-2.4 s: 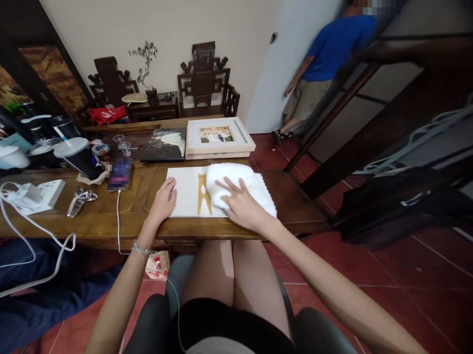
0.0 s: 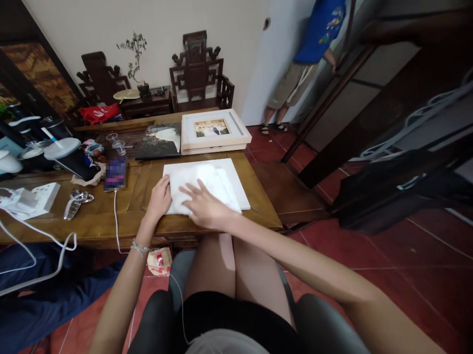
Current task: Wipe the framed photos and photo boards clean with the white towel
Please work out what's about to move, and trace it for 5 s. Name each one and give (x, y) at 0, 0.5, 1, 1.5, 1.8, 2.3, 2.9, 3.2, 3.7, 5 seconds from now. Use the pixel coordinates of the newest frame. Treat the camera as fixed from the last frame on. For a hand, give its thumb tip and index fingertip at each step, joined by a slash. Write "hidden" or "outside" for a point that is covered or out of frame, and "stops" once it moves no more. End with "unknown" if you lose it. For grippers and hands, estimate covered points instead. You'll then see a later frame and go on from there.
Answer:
white towel: (203, 190) (206, 171) (202, 188) (189, 164) (232, 165) (232, 179) (247, 205) (235, 182) (242, 198) (230, 164)
right hand: (190, 213)/(183, 206) (190, 184)/(185, 179) (196, 206)/(191, 204) (171, 168)/(172, 169) (216, 172)/(216, 175) (229, 187)/(227, 192) (252, 224)/(241, 225) (227, 185)/(231, 192) (247, 217)/(237, 220) (218, 173)/(216, 174)

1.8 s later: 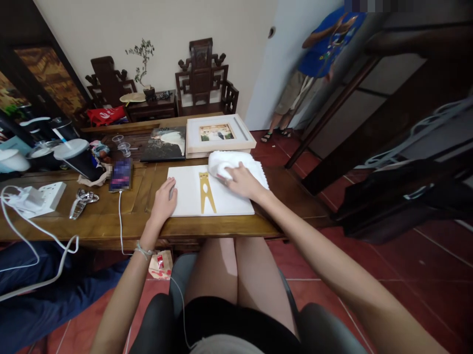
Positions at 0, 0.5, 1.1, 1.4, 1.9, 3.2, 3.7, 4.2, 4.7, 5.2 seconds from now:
white towel: (236, 169) (237, 183) (251, 209) (240, 186) (247, 203) (235, 168) (247, 203) (238, 173) (236, 179) (242, 187)
right hand: (221, 176)/(220, 179) (234, 191)/(232, 196) (257, 229)/(245, 229) (232, 189)/(235, 196) (251, 222)/(241, 225) (222, 177)/(220, 178) (249, 220)/(247, 227) (221, 182)/(222, 185) (232, 184)/(233, 190) (234, 201)/(230, 206)

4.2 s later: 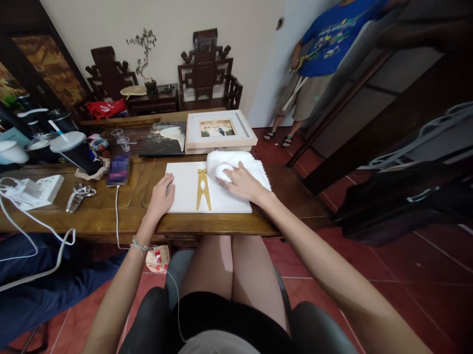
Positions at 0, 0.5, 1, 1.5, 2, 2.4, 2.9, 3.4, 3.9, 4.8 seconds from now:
white towel: (236, 170) (235, 176) (240, 185) (235, 173) (215, 201) (209, 166) (209, 185) (195, 199) (191, 163) (247, 203)
left hand: (174, 185)/(177, 177) (174, 185)/(178, 177) (174, 185)/(178, 177) (174, 185)/(177, 178) (174, 185)/(177, 177) (173, 185)/(177, 177) (174, 185)/(178, 176) (153, 173)/(165, 167) (172, 184)/(178, 179) (172, 185)/(179, 180)
right hand: (220, 179)/(220, 182) (230, 181)/(232, 187) (231, 199)/(227, 203) (218, 175)/(220, 182) (210, 216)/(209, 222) (190, 172)/(188, 173) (202, 196)/(198, 200) (185, 220)/(179, 218) (170, 163)/(173, 168) (245, 216)/(258, 223)

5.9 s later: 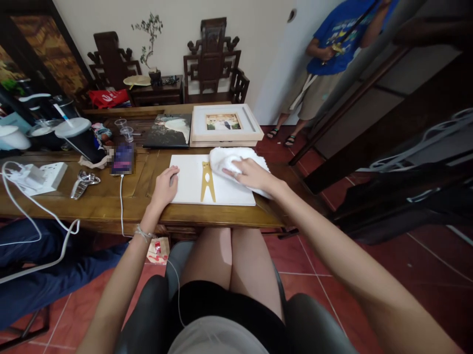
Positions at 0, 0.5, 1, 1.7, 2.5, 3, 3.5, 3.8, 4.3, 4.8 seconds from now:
white towel: (238, 165) (253, 194) (239, 161) (220, 161) (209, 161) (212, 177) (200, 155) (241, 160) (239, 167) (247, 185)
left hand: (176, 177)/(182, 172) (176, 177)/(182, 172) (176, 176)/(182, 172) (177, 176)/(183, 171) (172, 169)/(177, 163) (178, 173)/(182, 168) stops
right hand: (226, 172)/(232, 177) (248, 208)/(255, 214) (216, 157)/(218, 166) (203, 167)/(204, 170) (190, 171)/(189, 169) (206, 188)/(203, 189) (183, 150)/(186, 154) (228, 165)/(229, 171) (231, 169)/(240, 177) (243, 201)/(244, 207)

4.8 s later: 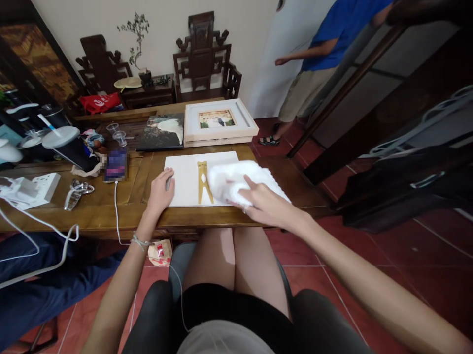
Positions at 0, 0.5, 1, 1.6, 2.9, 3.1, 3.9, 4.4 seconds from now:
white towel: (243, 184) (234, 157) (225, 192) (210, 189) (187, 158) (204, 155) (231, 162) (241, 184)
right hand: (240, 201)/(242, 207) (213, 162)/(216, 167) (227, 209)/(224, 216) (198, 209)/(191, 208) (165, 160)/(169, 165) (188, 152)/(191, 158) (222, 161)/(229, 169) (236, 194)/(251, 201)

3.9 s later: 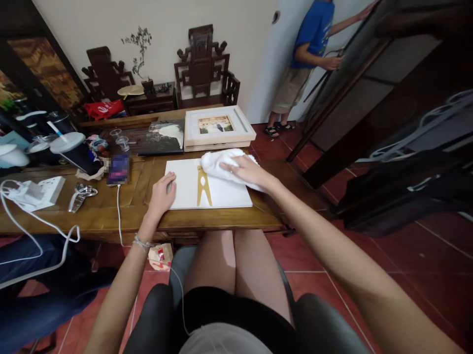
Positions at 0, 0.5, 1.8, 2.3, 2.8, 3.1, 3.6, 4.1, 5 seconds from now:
white towel: (229, 166) (238, 187) (234, 166) (213, 193) (209, 171) (210, 193) (188, 186) (219, 166) (236, 182)
left hand: (174, 183)/(179, 177) (175, 184)/(179, 177) (174, 183)/(179, 178) (175, 184)/(179, 177) (174, 183)/(179, 177) (173, 183)/(180, 177) (151, 170)/(160, 165) (171, 185)/(167, 171) (136, 182)/(132, 164)
right hand: (221, 165)/(228, 172) (234, 196)/(249, 204) (220, 156)/(221, 166) (211, 207)/(209, 214) (194, 189)/(189, 188) (204, 206)/(207, 212) (177, 205)/(175, 203) (204, 166)/(205, 172) unknown

